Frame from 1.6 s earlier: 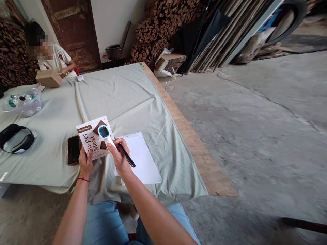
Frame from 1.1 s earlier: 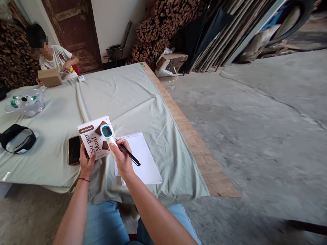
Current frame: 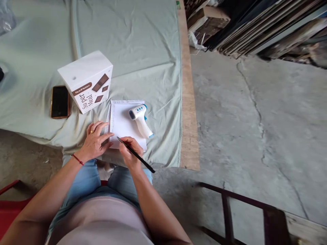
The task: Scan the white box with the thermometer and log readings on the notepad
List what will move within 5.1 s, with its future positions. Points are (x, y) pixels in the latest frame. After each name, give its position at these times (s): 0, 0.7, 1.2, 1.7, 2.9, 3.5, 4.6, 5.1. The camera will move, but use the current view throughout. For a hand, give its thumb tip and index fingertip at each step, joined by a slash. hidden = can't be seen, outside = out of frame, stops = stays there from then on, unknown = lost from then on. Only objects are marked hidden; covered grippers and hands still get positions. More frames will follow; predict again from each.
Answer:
white Super Meal box: (88, 82) (88, 82) (88, 82) (88, 82) (88, 82) (88, 82) (86, 93) (85, 91)
white and blue infrared thermometer: (141, 119) (141, 119) (141, 119) (141, 119) (141, 119) (141, 119) (102, 91) (105, 89)
black pen: (137, 155) (130, 161) (130, 161) (133, 160) (134, 161) (136, 164) (123, 114) (128, 116)
left hand: (110, 142)/(114, 135) (109, 146)/(113, 138) (110, 146)/(113, 138) (109, 146)/(113, 137) (110, 145)/(113, 137) (109, 146)/(112, 139) (78, 106)/(76, 99) (79, 108)/(70, 97)
right hand: (121, 143)/(119, 142) (114, 149)/(114, 151) (115, 149)/(114, 151) (117, 149)/(115, 151) (119, 149)/(116, 150) (126, 145)/(123, 144) (102, 100)/(110, 102) (106, 99)/(112, 103)

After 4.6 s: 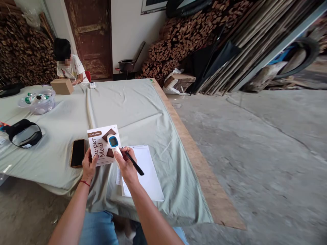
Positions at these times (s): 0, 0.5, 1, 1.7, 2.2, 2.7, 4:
white Super Meal box: (103, 145) (102, 144) (104, 140) (106, 135) stops
white and blue infrared thermometer: (115, 145) (117, 144) (146, 161) (151, 166) stops
black pen: (133, 162) (138, 164) (155, 182) (158, 208) (152, 212) (153, 211) (156, 212)
right hand: (115, 152)/(122, 152) (118, 151)/(123, 152) (145, 167)/(150, 167) (136, 198)/(133, 198) (133, 197)/(130, 200) (134, 198)/(131, 199) (136, 198)/(133, 200)

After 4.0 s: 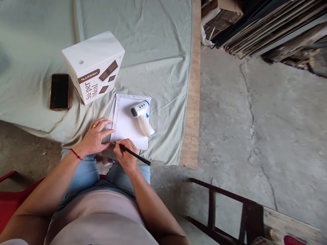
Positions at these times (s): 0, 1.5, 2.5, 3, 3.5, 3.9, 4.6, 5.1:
white Super Meal box: (95, 67) (84, 73) (86, 74) (100, 69) stops
white and blue infrared thermometer: (142, 116) (122, 88) (112, 77) (145, 108) (147, 114) stops
black pen: (134, 154) (145, 119) (136, 110) (145, 131) (140, 153) (133, 155) stops
left hand: (109, 141)/(115, 132) (81, 93)/(69, 80) (83, 96)/(67, 78) (90, 101)/(81, 95) (110, 141)/(116, 133) stops
right hand: (118, 144)/(116, 146) (125, 100)/(127, 105) (116, 87)/(120, 95) (144, 117)/(148, 116) (119, 144)/(117, 144) (115, 145)/(113, 146) stops

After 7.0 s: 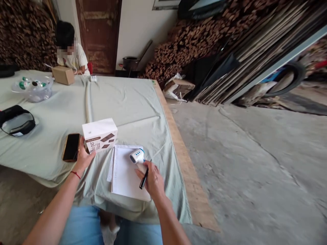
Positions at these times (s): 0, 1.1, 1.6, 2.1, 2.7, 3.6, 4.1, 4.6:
white Super Meal box: (100, 135) (100, 137) (100, 137) (113, 124) stops
white and blue infrared thermometer: (138, 158) (113, 136) (114, 136) (145, 146) (146, 152) (152, 157) stops
black pen: (145, 177) (129, 153) (131, 153) (155, 164) (158, 169) (133, 146) (134, 144) (135, 148)
left hand: (97, 150)/(86, 138) (95, 145)/(92, 139) (97, 146)/(88, 136) (106, 135)/(100, 127) (123, 162)/(121, 147) (113, 149)/(116, 146) (134, 144)/(130, 137) (137, 138)/(146, 141)
right hand: (137, 169)/(142, 165) (114, 141)/(120, 145) (115, 141)/(121, 145) (144, 153)/(150, 154) (148, 152)/(145, 146) (122, 146)/(122, 147) (119, 143)/(121, 144) unknown

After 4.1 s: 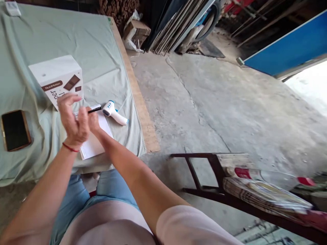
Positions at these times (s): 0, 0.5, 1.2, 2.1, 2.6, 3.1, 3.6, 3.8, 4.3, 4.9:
black pen: (94, 110) (95, 114) (97, 120) stops
left hand: (87, 109)/(81, 103) (82, 100)/(98, 101) (77, 125)/(78, 120) stops

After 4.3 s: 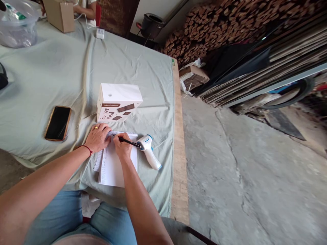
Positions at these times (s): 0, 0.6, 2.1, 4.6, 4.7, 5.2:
white Super Meal box: (118, 103) (118, 103) (118, 103) (126, 87) stops
white and blue infrared thermometer: (149, 150) (149, 150) (149, 150) (131, 114) stops
black pen: (129, 142) (129, 142) (131, 142) (146, 131) stops
left hand: (108, 137)/(111, 132) (108, 137)/(111, 132) (108, 137)/(111, 132) (111, 102)/(109, 98) (113, 102)/(109, 99) (116, 104)/(107, 94)
right hand: (117, 137)/(116, 139) (117, 137)/(116, 139) (119, 137)/(118, 139) (132, 118)/(135, 122) stops

